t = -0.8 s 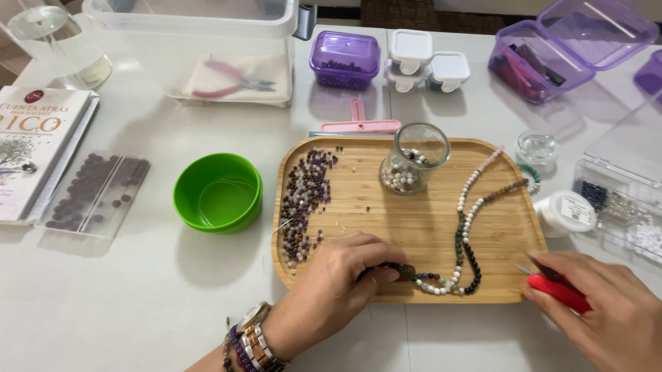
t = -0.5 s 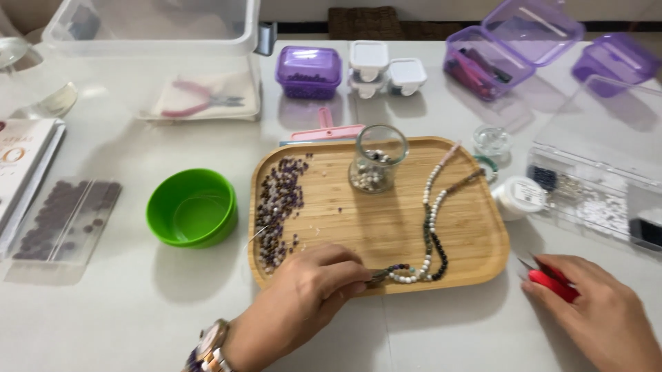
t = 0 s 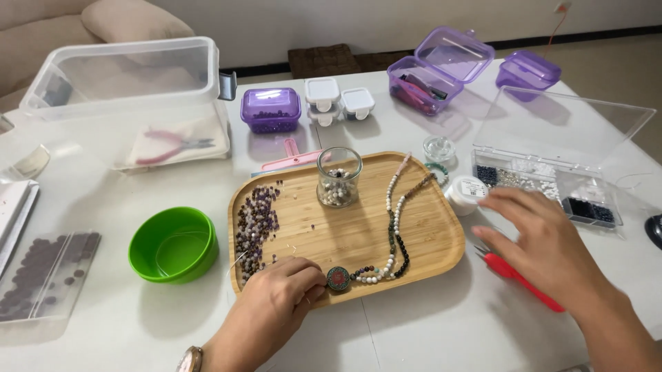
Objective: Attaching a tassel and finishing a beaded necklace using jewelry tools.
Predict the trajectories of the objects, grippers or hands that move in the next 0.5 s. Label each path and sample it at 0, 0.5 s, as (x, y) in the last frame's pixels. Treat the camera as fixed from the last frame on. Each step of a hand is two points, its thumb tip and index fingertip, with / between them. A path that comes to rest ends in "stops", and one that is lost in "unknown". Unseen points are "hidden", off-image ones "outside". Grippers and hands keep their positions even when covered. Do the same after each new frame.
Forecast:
right hand: (478, 231)/(479, 203) (415, 160)/(420, 166)

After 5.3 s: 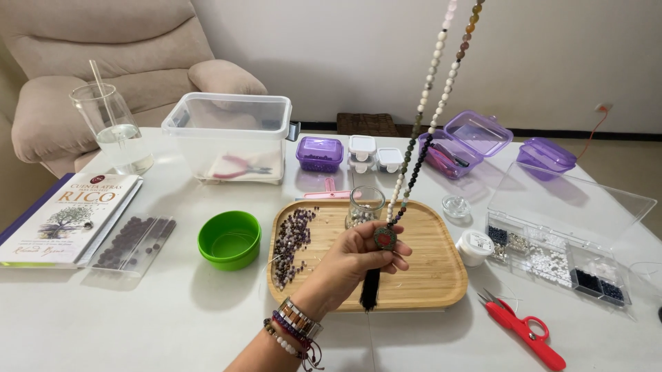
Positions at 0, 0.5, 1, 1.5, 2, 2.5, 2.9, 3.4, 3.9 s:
beaded necklace with pendant and black tassel: (419, 150) (423, 141) (414, 180) (390, 247) (393, 245) (400, 247) (391, 255) stops
left hand: (393, 256)/(402, 233) (388, 245)/(402, 241) (310, 240)/(309, 254) (297, 259)/(309, 249) (358, 263)/(365, 256) (387, 274)/(388, 274) (417, 355)/(399, 346) outside outside

